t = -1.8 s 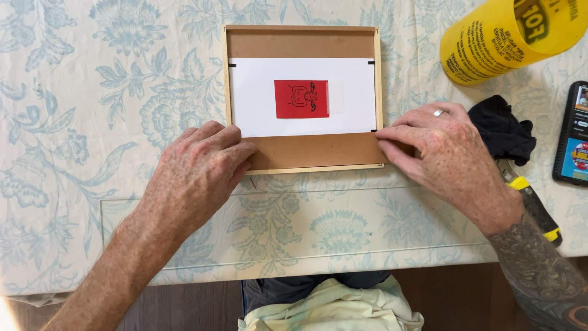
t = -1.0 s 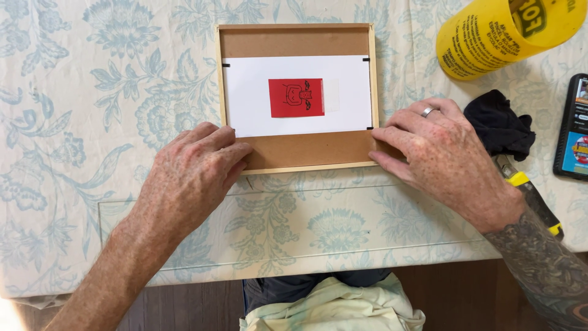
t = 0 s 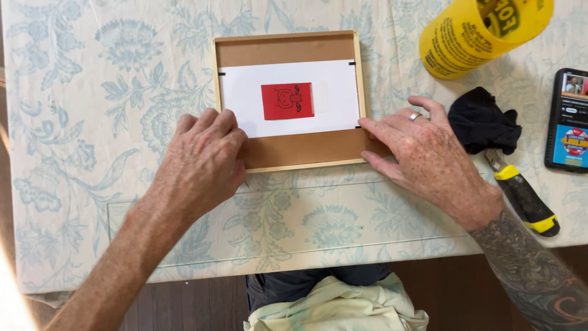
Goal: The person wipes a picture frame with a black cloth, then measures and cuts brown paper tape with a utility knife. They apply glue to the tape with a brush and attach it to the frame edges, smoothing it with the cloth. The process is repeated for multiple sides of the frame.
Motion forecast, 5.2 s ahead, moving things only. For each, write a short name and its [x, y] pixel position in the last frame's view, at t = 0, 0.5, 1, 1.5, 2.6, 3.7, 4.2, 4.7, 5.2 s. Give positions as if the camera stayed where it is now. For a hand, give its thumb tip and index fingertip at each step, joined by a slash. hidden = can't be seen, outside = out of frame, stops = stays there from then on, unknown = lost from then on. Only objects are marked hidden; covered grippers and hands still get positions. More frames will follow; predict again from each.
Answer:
brown paper tape roll with unrolled strip: [317, 148] [397, 139] [410, 173] [434, 183] [433, 166] [434, 166] [428, 163] [427, 159] [437, 158]
left hand: [240, 158]/[235, 151] [361, 140]/[352, 130] [397, 206]/[390, 182] [424, 226]/[418, 211] [445, 166]/[444, 151] [431, 163]/[421, 148] [422, 161]/[405, 150] [422, 161]/[406, 151] [440, 173]/[427, 163]
right hand: [366, 153]/[362, 123] [419, 141]/[445, 105] [440, 109]/[422, 95] [444, 227]/[451, 196] [445, 163]/[441, 154] [446, 163]/[446, 150] [443, 170]/[459, 151] [441, 163]/[450, 154] [450, 163]/[455, 160]

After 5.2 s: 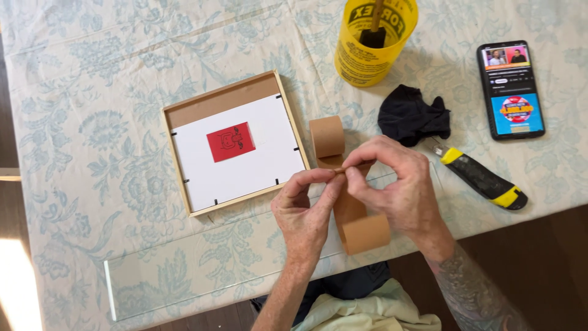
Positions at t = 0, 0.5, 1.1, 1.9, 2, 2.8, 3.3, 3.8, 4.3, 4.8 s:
brown paper tape roll with unrolled strip: [334, 165] [337, 174] [326, 167] [328, 167] [328, 167] [335, 176] [336, 176] [334, 176] [328, 146] [341, 184]
left hand: [345, 177]/[331, 171] [330, 175]/[305, 167] [338, 180]/[312, 173] [344, 182]/[318, 176] [344, 182]/[318, 176] [337, 185]/[313, 175] [332, 180]/[316, 161] [319, 173]/[320, 163] [337, 174]/[339, 176] [340, 176]/[341, 177]
right hand: [343, 167]/[345, 164] [375, 163]/[366, 152] [343, 170]/[339, 174] [336, 174]/[338, 174] [335, 174]/[337, 173] [363, 172]/[360, 167] [351, 172]/[348, 165] [346, 177]/[346, 174] [351, 172]/[349, 169] [353, 171]/[354, 168]

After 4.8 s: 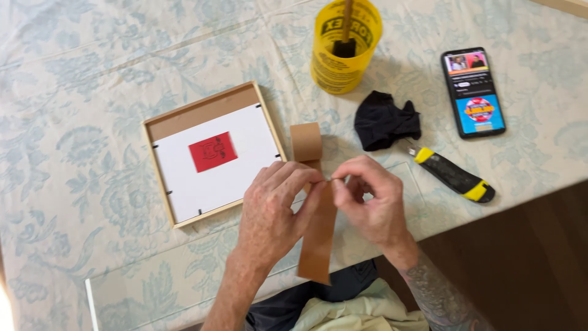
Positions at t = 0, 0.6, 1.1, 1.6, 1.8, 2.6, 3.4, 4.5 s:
brown paper tape roll with unrolled strip: [322, 188] [317, 175] [312, 163] [309, 159] [311, 158] [314, 173] [311, 190] [312, 186]
black and yellow utility knife: [451, 173] [451, 173] [451, 173] [451, 173] [451, 173] [451, 173] [445, 173] [386, 180]
left hand: [320, 181]/[321, 182] [320, 189]/[315, 188] [318, 187]/[321, 192] [318, 188]/[318, 191] [319, 187]/[317, 193] [314, 195]/[316, 197] [296, 196]/[296, 196] [305, 203]/[300, 179]
right hand: [333, 176]/[333, 173] [347, 181]/[343, 182] [328, 185]/[326, 184] [325, 185]/[325, 186] [326, 186]/[325, 185] [322, 189]/[321, 186] [442, 190]/[447, 158] [387, 181]/[369, 168]

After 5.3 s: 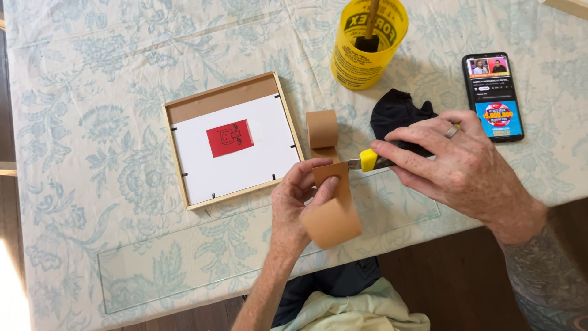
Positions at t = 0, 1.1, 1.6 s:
black and yellow utility knife: [402, 152] [428, 162] [398, 162]
right hand: [394, 156]/[376, 143] [424, 174]/[409, 151] [397, 167]/[378, 151]

